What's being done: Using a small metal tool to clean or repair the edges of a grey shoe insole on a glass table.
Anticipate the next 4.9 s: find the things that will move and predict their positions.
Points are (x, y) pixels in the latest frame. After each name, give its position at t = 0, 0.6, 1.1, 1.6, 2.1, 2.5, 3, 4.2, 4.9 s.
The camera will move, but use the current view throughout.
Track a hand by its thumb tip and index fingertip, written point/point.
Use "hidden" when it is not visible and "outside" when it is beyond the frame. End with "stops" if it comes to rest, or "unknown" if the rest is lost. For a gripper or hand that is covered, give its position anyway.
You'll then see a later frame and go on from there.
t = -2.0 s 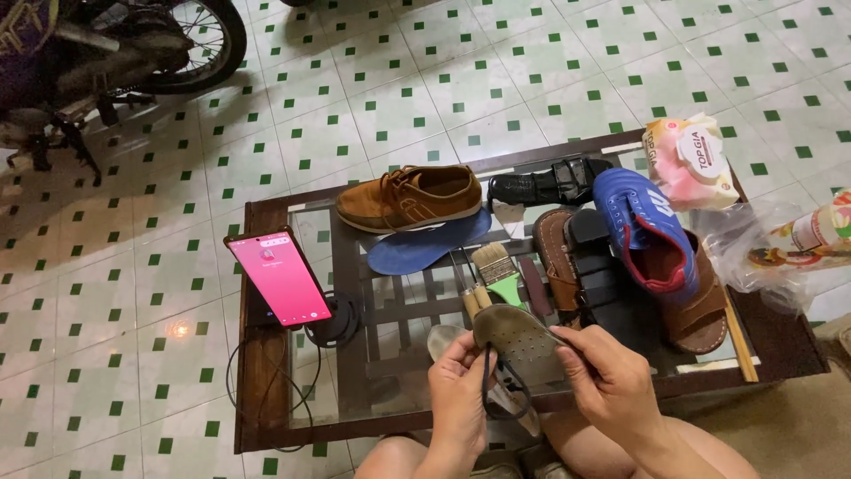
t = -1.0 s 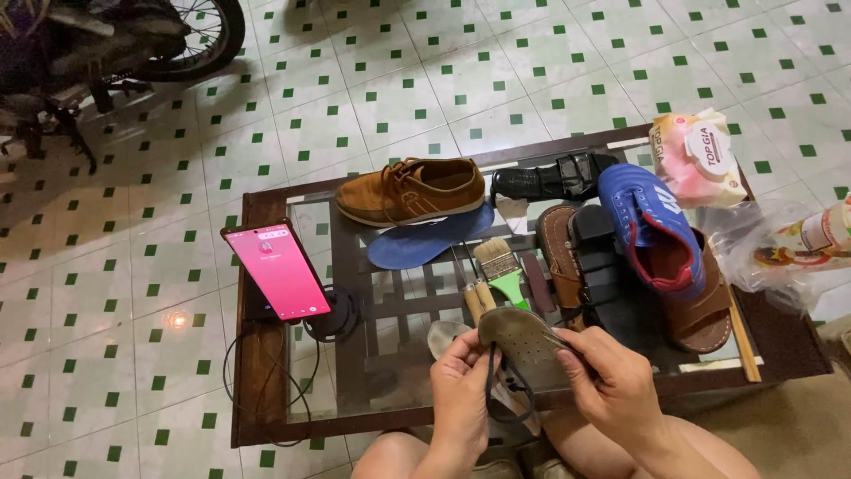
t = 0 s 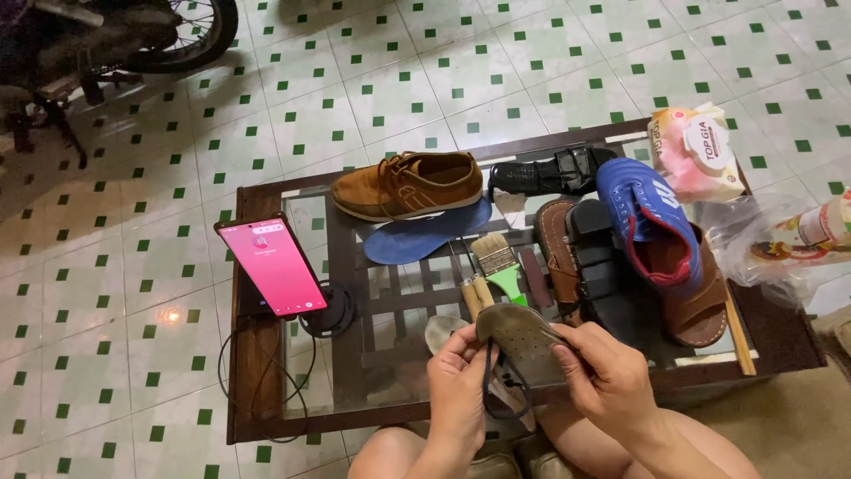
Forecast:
grey insole with black cord: (520, 342) (530, 340) (534, 337) stops
small metal tool: (556, 338) (548, 335) (533, 344) stops
left hand: (498, 342)/(496, 323) (500, 343)/(500, 322) (511, 349)/(507, 321) (512, 354)/(506, 326) (512, 351)/(513, 331) (514, 353)/(506, 329) (513, 353)/(508, 332) (528, 354)/(530, 336) (519, 356)/(520, 330)
right hand: (558, 349)/(550, 329) (589, 345)/(559, 323) (564, 352)/(544, 331) (569, 353)/(543, 339) (566, 351)/(545, 336) (559, 349)/(549, 336) (565, 350)/(549, 339) (557, 349)/(544, 336) (550, 350)/(549, 340)

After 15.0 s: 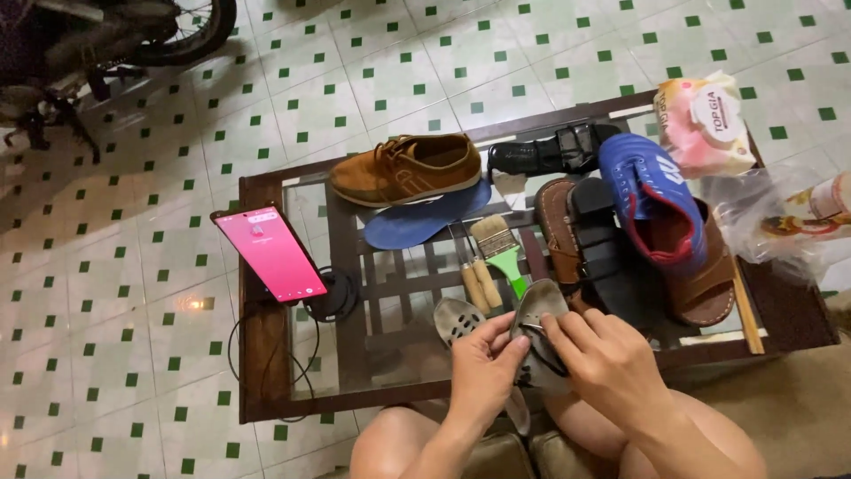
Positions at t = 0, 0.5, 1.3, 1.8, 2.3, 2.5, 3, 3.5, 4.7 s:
grey insole with black cord: (541, 326) (461, 304) (512, 304) (543, 321) stops
small metal tool: (533, 327) (555, 312) (577, 302) (544, 322) (540, 324) stops
left hand: (524, 338)/(516, 311) (442, 308)/(400, 274) (484, 314)/(461, 274) (519, 329)/(518, 303) (521, 332)/(521, 305) stops
right hand: (559, 329)/(548, 317) (571, 319)/(564, 301) (593, 309)/(587, 290) (555, 328)/(556, 311) (549, 333)/(549, 313) stops

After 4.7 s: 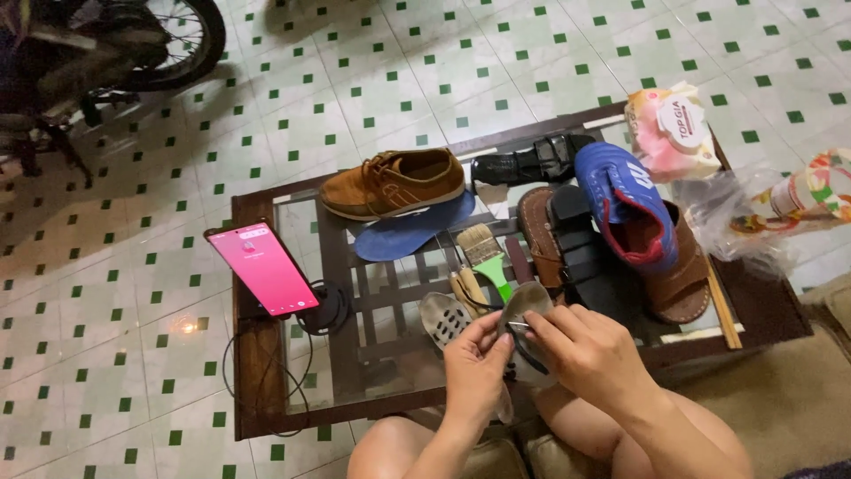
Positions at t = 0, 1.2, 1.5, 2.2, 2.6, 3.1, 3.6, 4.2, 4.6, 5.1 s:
small metal tool: (519, 325) (519, 323) (523, 318) (541, 303) stops
right hand: (529, 332)/(530, 319) (531, 331)/(529, 317) (535, 330)/(534, 312) (554, 312)/(550, 296) (555, 314)/(550, 301) (554, 312)/(551, 299) (555, 315)/(550, 299) (554, 316)/(549, 300) (551, 314)/(548, 301) (559, 312)/(553, 298)

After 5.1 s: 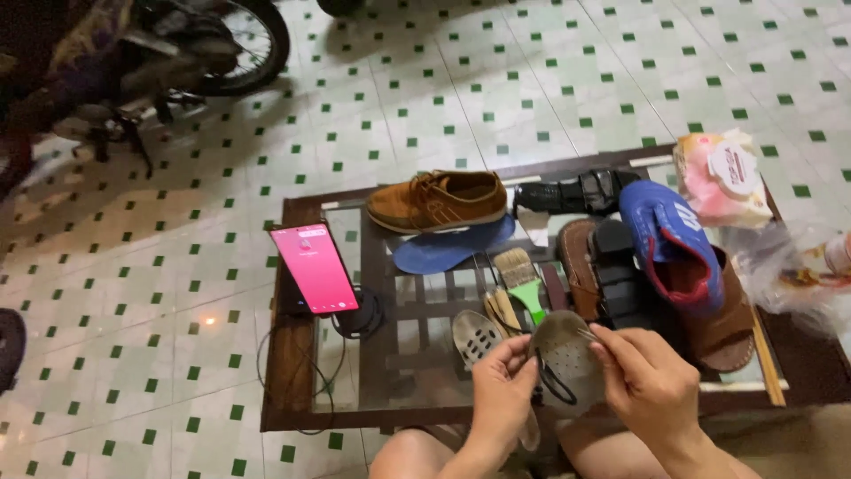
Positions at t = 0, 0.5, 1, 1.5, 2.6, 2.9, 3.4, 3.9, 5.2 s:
small metal tool: (585, 333) (584, 335) (584, 337) (587, 336) (586, 337) (585, 336) (587, 338) (598, 334) (565, 342)
right hand: (601, 342)/(595, 327) (597, 344)/(593, 328) (596, 346)/(592, 330) (598, 347)/(596, 330) (597, 345)/(595, 331) (597, 346)/(594, 330) (598, 347)/(594, 331) (610, 344)/(604, 328) (588, 354)/(578, 337)

